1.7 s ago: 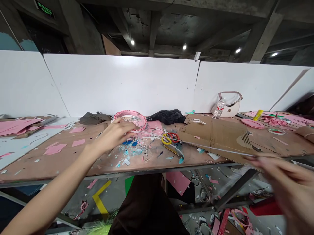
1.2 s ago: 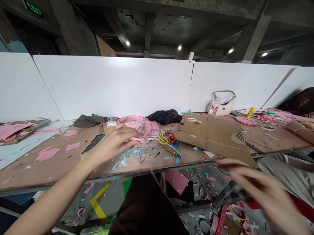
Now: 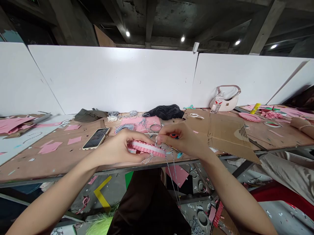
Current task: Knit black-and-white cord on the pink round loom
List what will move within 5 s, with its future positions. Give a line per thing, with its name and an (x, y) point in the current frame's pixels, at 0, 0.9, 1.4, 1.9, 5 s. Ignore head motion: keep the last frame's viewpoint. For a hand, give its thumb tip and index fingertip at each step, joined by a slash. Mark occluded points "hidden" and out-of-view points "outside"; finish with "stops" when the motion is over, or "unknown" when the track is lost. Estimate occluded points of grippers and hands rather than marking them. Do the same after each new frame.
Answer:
pink round loom: (147, 148) (141, 149) (126, 136) (132, 134) (131, 195)
black-and-white cord: (166, 155) (163, 136) (152, 145) (140, 156) (164, 166)
left hand: (143, 153)/(153, 148) (140, 151)/(148, 143) (123, 143)/(127, 143) (129, 150)/(133, 153) (141, 165)/(148, 166)
right hand: (156, 137)/(161, 147) (191, 111)/(189, 118) unknown

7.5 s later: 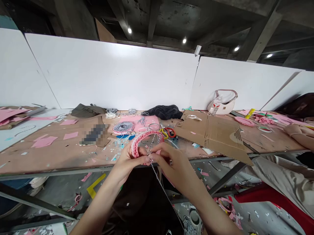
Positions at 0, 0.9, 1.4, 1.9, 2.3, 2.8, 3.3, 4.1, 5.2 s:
pink round loom: (147, 145) (132, 139) (133, 138) (133, 139) (134, 139) (134, 141) (134, 141) (135, 140) (140, 133)
black-and-white cord: (153, 163) (143, 140) (143, 139) (143, 140) (143, 141) (144, 142) (144, 142) (145, 142) (139, 147)
left hand: (152, 158)/(145, 153) (117, 135)/(124, 131) (117, 132)/(123, 129) (117, 132)/(124, 131) (117, 132)/(124, 131) (117, 135)/(123, 133) (119, 136)/(124, 132) (119, 138)/(124, 132) (128, 136)/(118, 138)
right hand: (152, 154)/(151, 157) (251, 186)/(241, 190) (198, 156)/(192, 155) (176, 164)/(174, 164) (171, 166)/(170, 166) (169, 166)/(169, 167) (167, 167)/(168, 166) (157, 167)/(156, 168) (142, 149)/(140, 150)

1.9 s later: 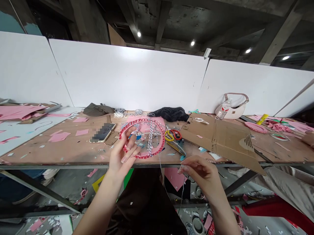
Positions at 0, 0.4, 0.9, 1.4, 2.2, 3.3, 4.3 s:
pink round loom: (142, 138) (143, 139) (143, 140) (143, 140) (143, 140) (148, 134) (151, 136)
black-and-white cord: (151, 140) (151, 141) (152, 142) (152, 142) (152, 142) (147, 146) (152, 145)
left hand: (127, 131)/(134, 130) (128, 132)/(134, 131) (127, 134)/(133, 133) (128, 135)/(134, 132) (128, 137)/(133, 131) (136, 136)/(127, 137) (140, 136)/(131, 142)
right hand: (183, 166)/(181, 166) (178, 168)/(177, 168) (177, 168)/(176, 169) (174, 169)/(175, 168) (164, 168)/(163, 169) (150, 150)/(148, 150) (152, 149)/(154, 149)

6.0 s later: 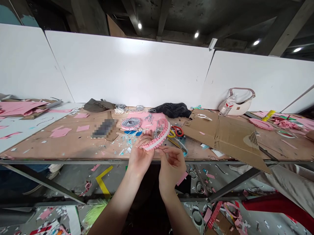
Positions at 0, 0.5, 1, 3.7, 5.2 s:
pink round loom: (156, 134) (157, 134) (158, 135) (148, 132) (138, 122)
black-and-white cord: (158, 139) (159, 137) (161, 137) (157, 149) (148, 146)
left hand: (145, 135)/(138, 142) (145, 135)/(140, 138) (144, 135)/(147, 130) (141, 134)/(141, 136) (132, 122)/(131, 117)
right hand: (160, 148)/(164, 153) (158, 147)/(163, 146) (159, 147)/(170, 146) (175, 170)/(173, 164) (245, 186)/(237, 194)

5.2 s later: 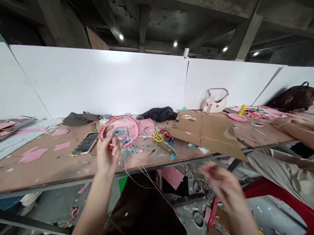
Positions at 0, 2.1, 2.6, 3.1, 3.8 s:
pink round loom: (119, 132) (118, 142) (103, 137) (120, 141) (118, 122)
black-and-white cord: (132, 155) (126, 165) (128, 163) (131, 161) (137, 156)
left hand: (113, 133)/(112, 128) (114, 144)/(112, 137) (98, 141)/(95, 132) (114, 143)/(113, 135) (109, 128)/(109, 118)
right hand: (221, 178)/(218, 187) (172, 176)/(172, 185) unknown

